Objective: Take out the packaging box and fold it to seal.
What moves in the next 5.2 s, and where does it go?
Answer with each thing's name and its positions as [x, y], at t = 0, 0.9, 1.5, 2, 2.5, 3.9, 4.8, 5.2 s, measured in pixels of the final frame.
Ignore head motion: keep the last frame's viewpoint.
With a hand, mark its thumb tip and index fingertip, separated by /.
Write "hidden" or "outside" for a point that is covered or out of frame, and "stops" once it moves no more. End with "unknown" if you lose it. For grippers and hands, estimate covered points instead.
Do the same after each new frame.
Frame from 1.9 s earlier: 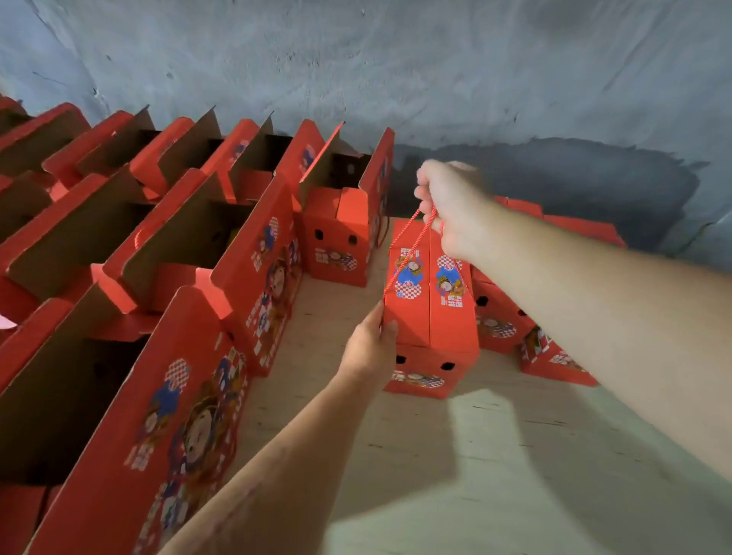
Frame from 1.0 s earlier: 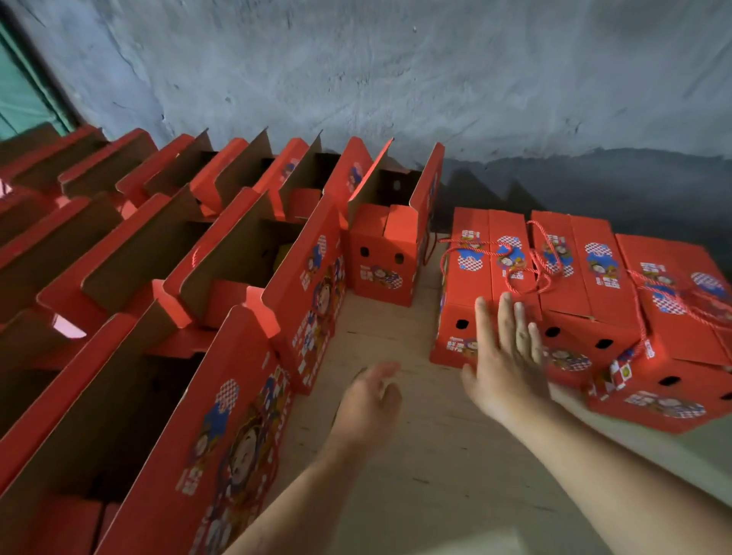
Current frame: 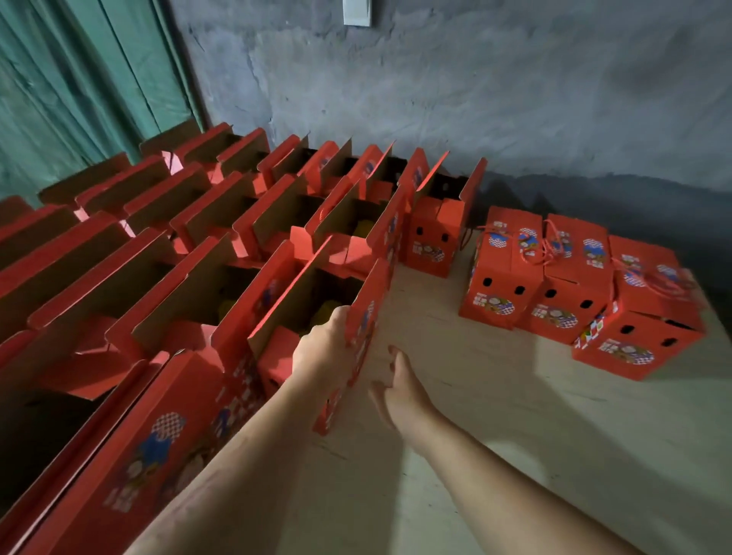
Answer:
red cardboard fruit gift box: [318, 330] outside outside outside outside outside stops
left hand: [358, 338]/[348, 307] outside outside/[641, 548] outside/[610, 462] [657, 531]/[630, 512] [561, 518]/[564, 458] [565, 515]/[561, 449] [564, 501]/[561, 457]
right hand: [370, 379]/[384, 346] outside outside outside outside [594, 533]/[622, 479] [584, 496]/[587, 436] [577, 480]/[578, 434]

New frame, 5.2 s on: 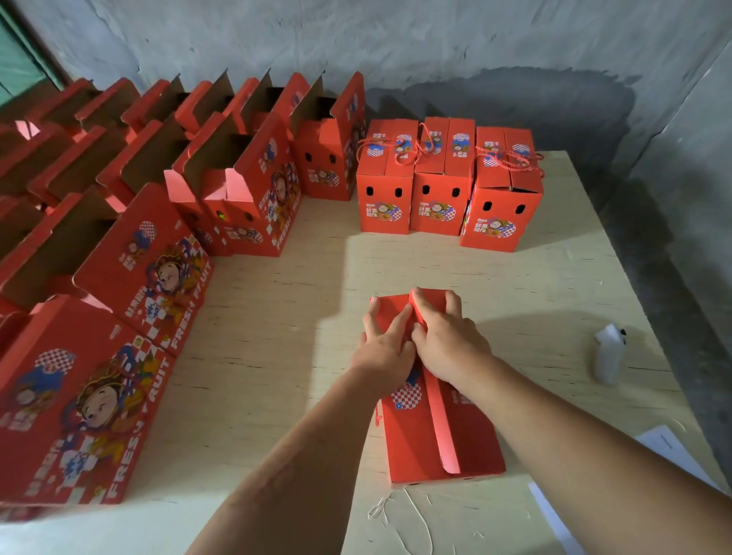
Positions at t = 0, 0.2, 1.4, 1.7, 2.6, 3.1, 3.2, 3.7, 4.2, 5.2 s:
red cardboard fruit gift box: [435, 389] [435, 387] [428, 392] [425, 399] [436, 403] [433, 403] [433, 404] [442, 415] [445, 397] [569, 247]
left hand: [406, 337]/[409, 309] [411, 336]/[415, 303] [438, 423]/[425, 368] [431, 424]/[421, 365] [410, 371]/[400, 350] [348, 349]/[356, 340] [347, 343]/[360, 336] [416, 264]/[434, 279] [369, 277]/[382, 272] [529, 340]/[543, 280]
right hand: [415, 320]/[418, 287] [418, 319]/[419, 285] [426, 382]/[438, 332] [432, 378]/[435, 340] [467, 370]/[458, 353] [396, 383]/[396, 350] [383, 384]/[391, 367] [382, 363]/[373, 330] [439, 291]/[432, 272] [599, 143]/[586, 147]

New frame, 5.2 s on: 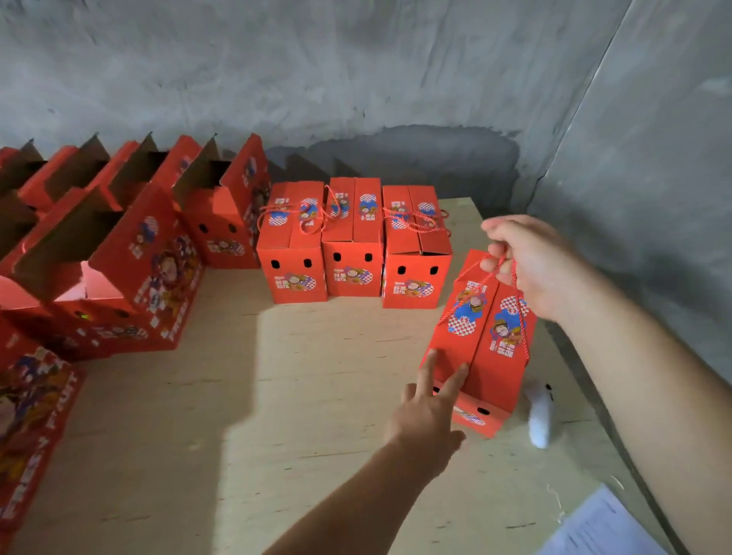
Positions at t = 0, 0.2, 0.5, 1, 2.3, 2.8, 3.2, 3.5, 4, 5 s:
red cardboard fruit gift box: [480, 341] [490, 319] [487, 274] [478, 256] hidden [474, 267] stops
left hand: [459, 433]/[463, 362] [463, 388]/[468, 327] [459, 345]/[474, 290] [456, 312]/[479, 271] outside outside outside outside/[164, 508] outside/[369, 539] outside/[260, 515]
right hand: [490, 230]/[479, 230] [483, 203]/[473, 204] [478, 207]/[467, 197] [482, 303]/[491, 261] outside outside outside/[39, 535] outside/[183, 532] outside/[334, 549] outside/[344, 478]

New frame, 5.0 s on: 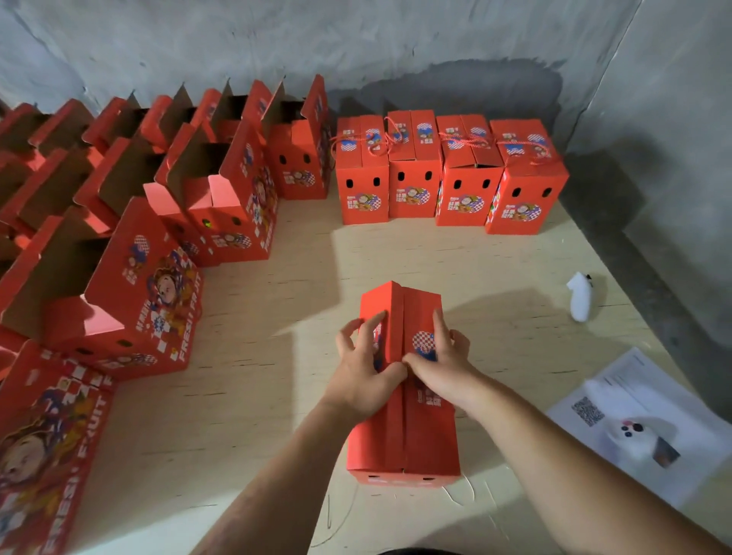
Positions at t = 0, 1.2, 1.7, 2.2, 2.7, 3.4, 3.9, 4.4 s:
left hand: [401, 369]/[387, 316] [407, 335]/[405, 330] [413, 337]/[410, 332] [413, 379]/[381, 310] [400, 380]/[385, 326] [404, 341]/[393, 296] [390, 336]/[391, 304] [379, 338]/[385, 317]
right hand: [402, 356]/[437, 306] [419, 346]/[435, 296] [418, 348]/[428, 295] [418, 334]/[439, 294] [424, 330]/[433, 282] [418, 321]/[420, 269] [403, 334]/[408, 287] [389, 330]/[400, 298]

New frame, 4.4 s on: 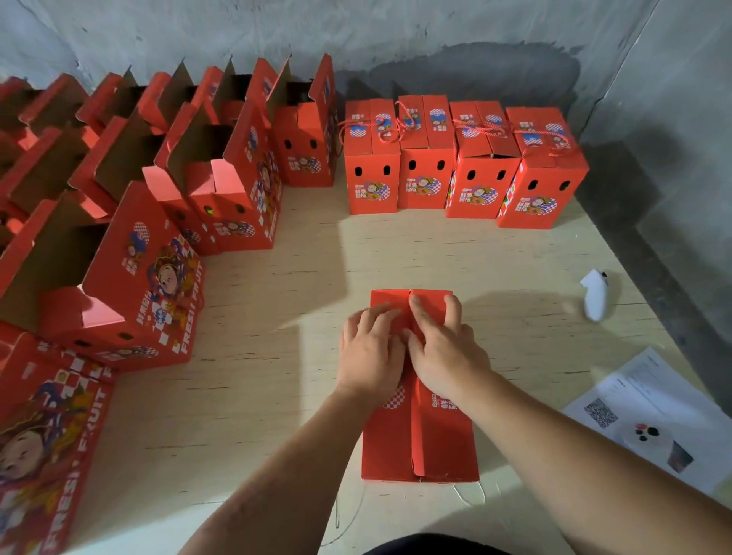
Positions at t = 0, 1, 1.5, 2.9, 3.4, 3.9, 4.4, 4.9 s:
left hand: [392, 338]/[398, 315] [438, 432]/[426, 369] [472, 440]/[426, 369] [416, 409]/[418, 368] [440, 366]/[434, 359] [416, 320]/[416, 315] [428, 330]/[409, 293] [376, 365]/[394, 380]
right hand: [403, 329]/[414, 296] [412, 343]/[434, 304] [420, 309]/[428, 283] [431, 430]/[430, 379] [436, 399]/[438, 352] [423, 400]/[432, 345] [417, 432]/[432, 371] [452, 402]/[431, 421]

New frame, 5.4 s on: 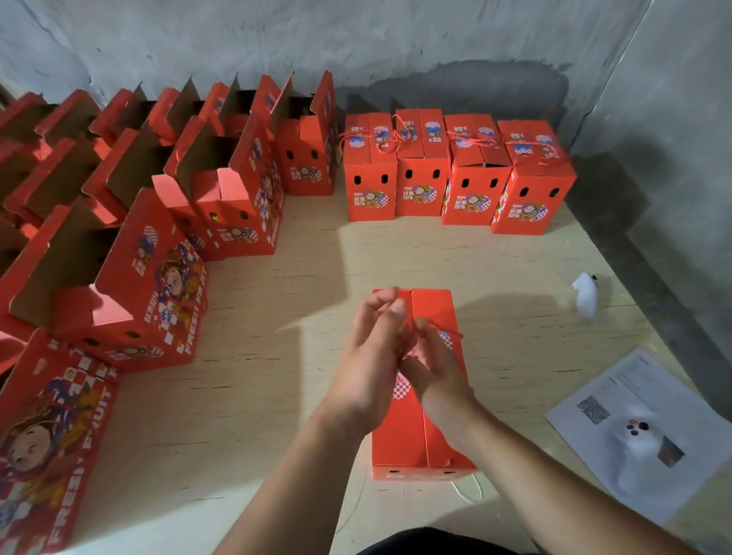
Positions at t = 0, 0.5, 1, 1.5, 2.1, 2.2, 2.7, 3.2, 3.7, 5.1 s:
red cardboard fruit gift box: [421, 385] [429, 377] [444, 265] [434, 227] [431, 216] [431, 216] [431, 205] stops
red cardboard fruit gift box: [234, 185] [234, 185] [234, 185] [234, 185] [234, 185] [234, 185] [234, 185] [235, 177] [244, 186] [413, 328]
left hand: [406, 305]/[405, 294] [352, 247]/[362, 243] [443, 308]/[406, 273] [424, 255]/[420, 229] [424, 234]/[422, 215] [421, 235]/[420, 215] [366, 256]/[369, 231] [245, 297]/[251, 279] [232, 262]/[237, 248] [373, 366]/[369, 335]
right hand: [395, 361]/[390, 336] [432, 256]/[438, 272] [453, 132]/[453, 139] [431, 157]/[428, 162] [427, 217]/[435, 203] [428, 221]/[434, 205] [373, 237]/[376, 209] [217, 214]/[209, 175] [239, 180]/[234, 180] [398, 391]/[392, 355]

